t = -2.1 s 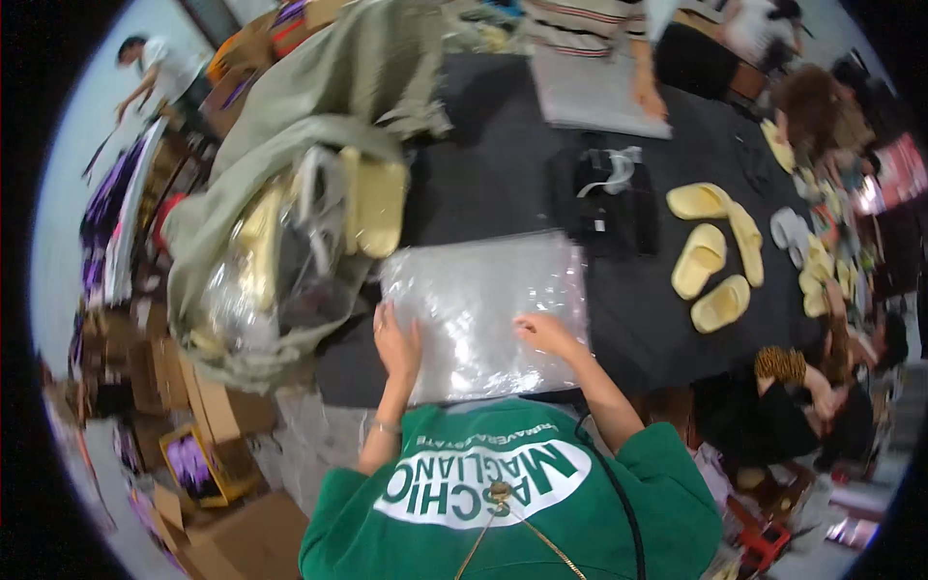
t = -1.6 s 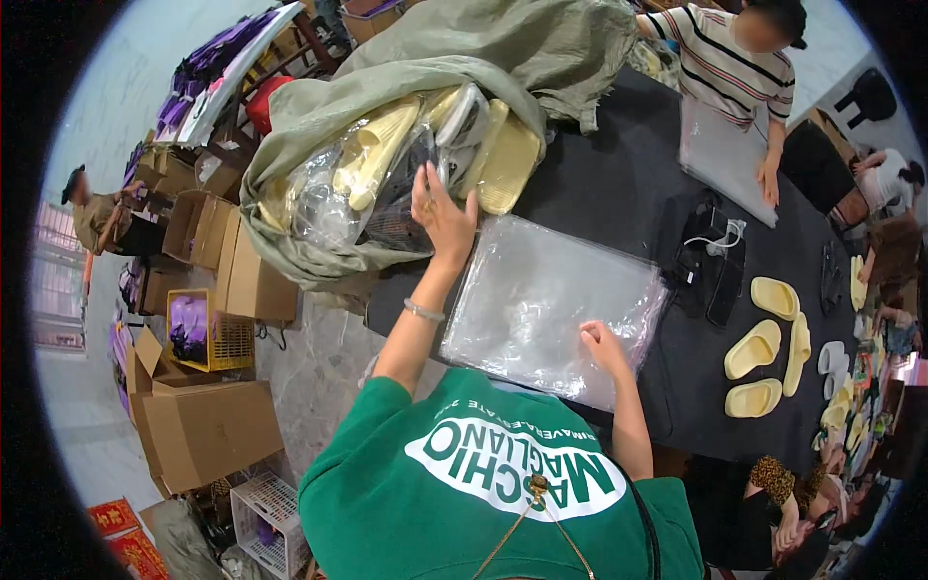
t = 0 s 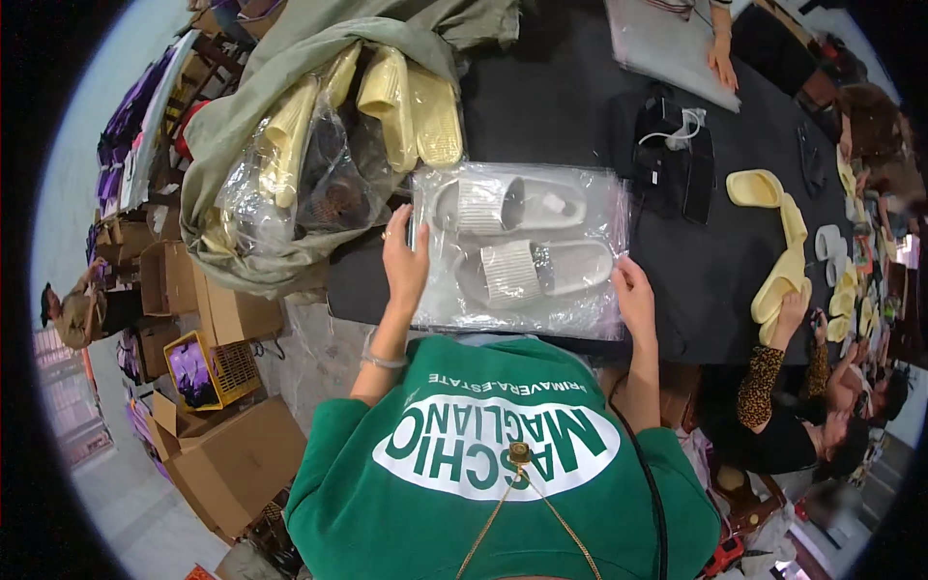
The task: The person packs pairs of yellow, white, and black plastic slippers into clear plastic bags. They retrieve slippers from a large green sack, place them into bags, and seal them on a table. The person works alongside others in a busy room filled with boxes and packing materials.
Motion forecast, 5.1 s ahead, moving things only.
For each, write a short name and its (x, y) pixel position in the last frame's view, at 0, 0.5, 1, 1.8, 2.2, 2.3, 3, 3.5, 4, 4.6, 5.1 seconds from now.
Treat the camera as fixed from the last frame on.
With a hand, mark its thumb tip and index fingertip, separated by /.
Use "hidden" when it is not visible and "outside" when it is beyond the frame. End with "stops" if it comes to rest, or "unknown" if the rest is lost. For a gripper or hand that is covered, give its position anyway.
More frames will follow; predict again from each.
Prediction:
pair of white slippers: (525, 239) (514, 243) (514, 243) (582, 252) (721, 252) (748, 260) (543, 253) (569, 248) stops
left hand: (426, 227)/(407, 210) (440, 285)/(428, 284) (433, 285)/(413, 262) (471, 291)/(448, 254) unknown
right hand: (617, 271)/(624, 257) (605, 265)/(597, 261) (575, 275)/(577, 252) (580, 257)/(575, 251) (731, 268)/(728, 252) (761, 273)/(754, 253) (545, 252)/(546, 239) (572, 241)/(584, 229) (573, 245)/(580, 234) stops

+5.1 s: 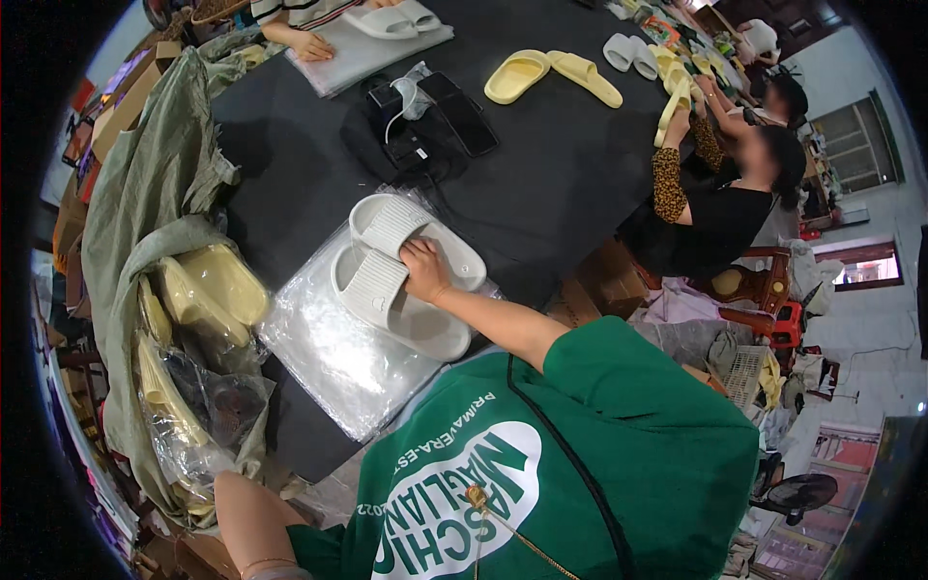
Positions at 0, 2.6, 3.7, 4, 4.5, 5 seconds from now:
pair of white slippers: (406, 273) (405, 275) (532, 90) (550, 126) (543, 147) (543, 147)
pair of yellow slippers: (212, 290) (212, 290) (212, 290) (204, 292) (302, 325) (380, 337)
clear plastic bag: (212, 294) (212, 294) (212, 294) (206, 297) (294, 314) (385, 342)
right hand: (404, 269)/(399, 253) (402, 270)/(401, 254) (564, 87)/(563, 84) (538, 131)/(532, 119) (403, 268)/(394, 268) (469, 291)/(464, 301)

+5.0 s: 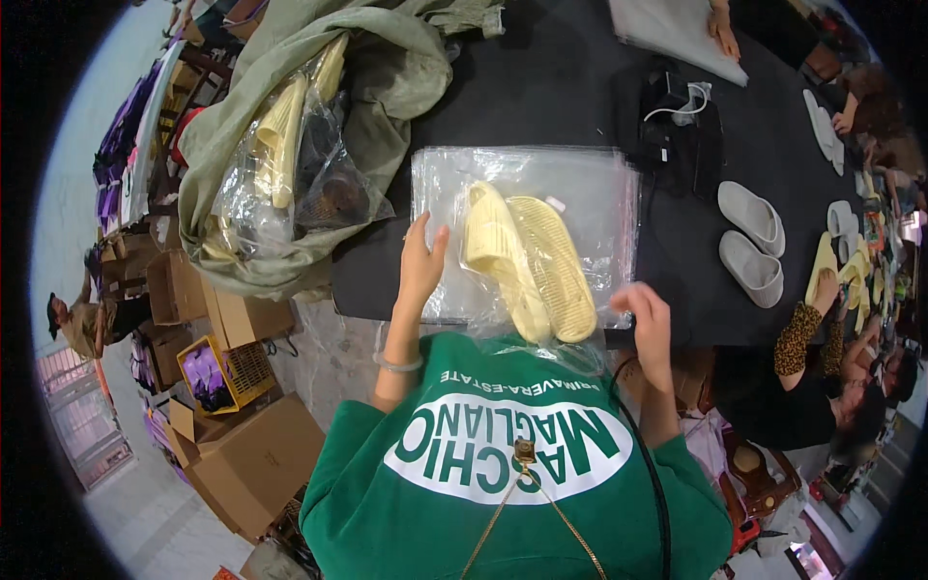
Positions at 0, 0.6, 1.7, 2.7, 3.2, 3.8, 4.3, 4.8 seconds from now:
pair of yellow slippers: (528, 261) (530, 260) (523, 216) (518, 212) (516, 211) (520, 204) (535, 216) (601, 220)
clear plastic bag: (528, 268) (527, 266) (518, 224) (516, 222) (513, 221) (500, 220) (513, 232) (519, 234)
left hand: (445, 228)/(428, 211) (456, 200)/(454, 182) (399, 212)/(391, 203) (413, 225)/(412, 219) (405, 241)/(409, 237) (396, 273)/(394, 276) (451, 286)/(437, 256) (479, 274)/(451, 238)
right hand: (628, 296)/(614, 298) (571, 372)/(569, 332) (625, 272)/(616, 268) (573, 246)/(577, 234) (534, 237)/(535, 213) (530, 217)/(527, 200) (541, 225)/(536, 213) (616, 231)/(609, 212)

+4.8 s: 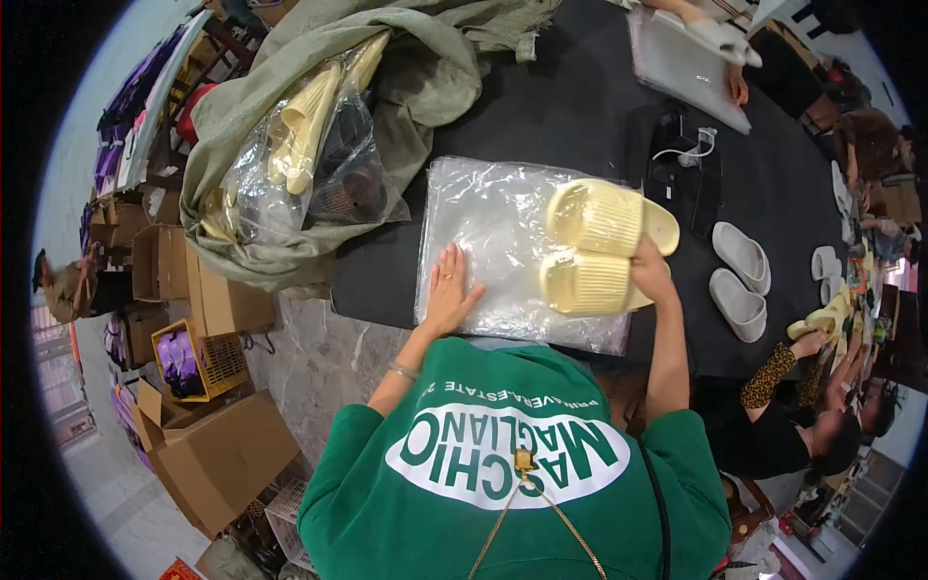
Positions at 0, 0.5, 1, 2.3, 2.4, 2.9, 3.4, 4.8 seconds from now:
pair of yellow slippers: (606, 246) (763, 246) (509, 260) (577, 240) (575, 240) (577, 241) (538, 243) (566, 250)
left hand: (482, 289)/(458, 250) (492, 305)/(464, 250) (490, 290)/(482, 261) (453, 167)/(442, 163) (450, 175)/(433, 164) (440, 241)/(426, 233) (469, 320)/(467, 296) (461, 285)/(446, 258)
right hand: (619, 258)/(614, 240) (775, 259)/(769, 237) (507, 260)/(516, 254) (578, 237)/(593, 232) (578, 238)/(593, 232) (580, 239)/(594, 234) (551, 253)/(550, 241) (564, 257)/(572, 249)

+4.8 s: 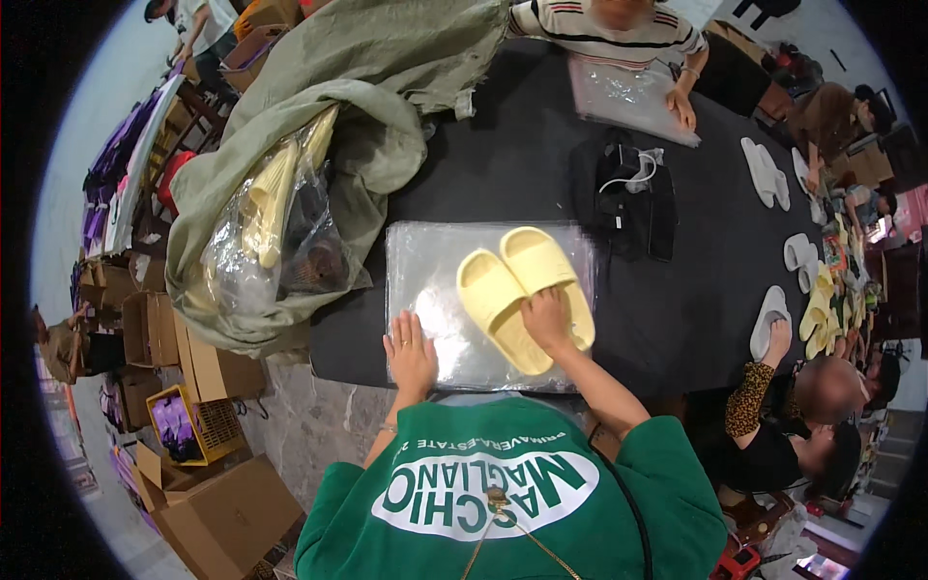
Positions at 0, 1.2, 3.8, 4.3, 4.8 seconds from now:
left hand: (429, 342)/(413, 317) (426, 342)/(411, 317) (412, 373)/(402, 359) (411, 370)/(402, 355) (425, 370)/(405, 349)
right hand: (523, 303)/(532, 294) (537, 296)/(552, 285) unknown

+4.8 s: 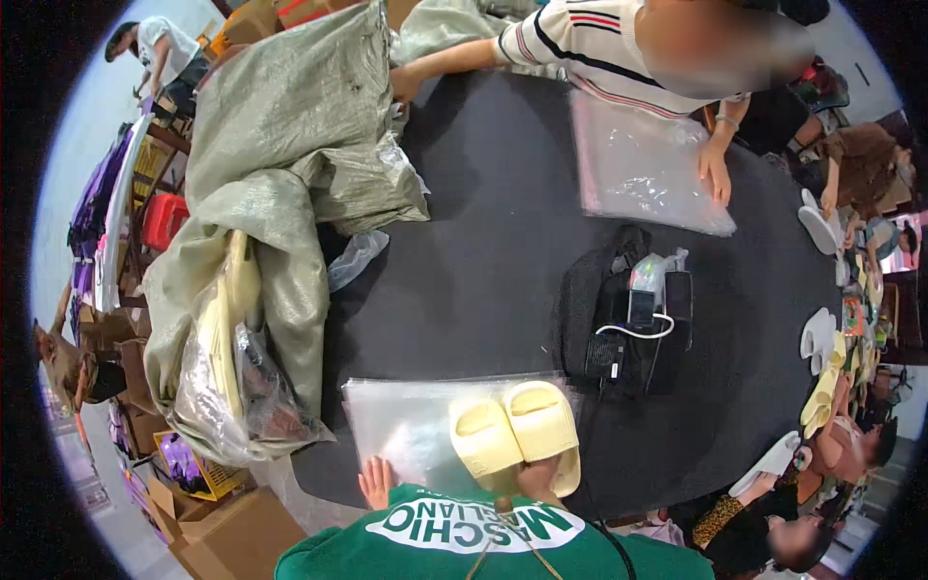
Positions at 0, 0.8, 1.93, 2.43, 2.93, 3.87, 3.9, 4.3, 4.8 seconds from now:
pair of yellow slippers: hidden (510, 415) (725, 411) stops
pair of yellow slippers: (219, 341) (219, 341) (219, 341) (219, 341) (300, 433) (397, 420) (399, 418) (403, 410) (538, 500)
clear plastic bag: (220, 351) (220, 351) (220, 351) (220, 351) (308, 433) (402, 421) (404, 418) (418, 407) (422, 437)
left hand: (403, 479)/(382, 461) (402, 470)/(383, 449) (404, 465)/(385, 446) (255, 421)/(235, 425) (378, 466)/(374, 457) (320, 454)/(315, 442) (322, 451)/(318, 441) (333, 444)/(337, 441) (323, 473)/(330, 474)

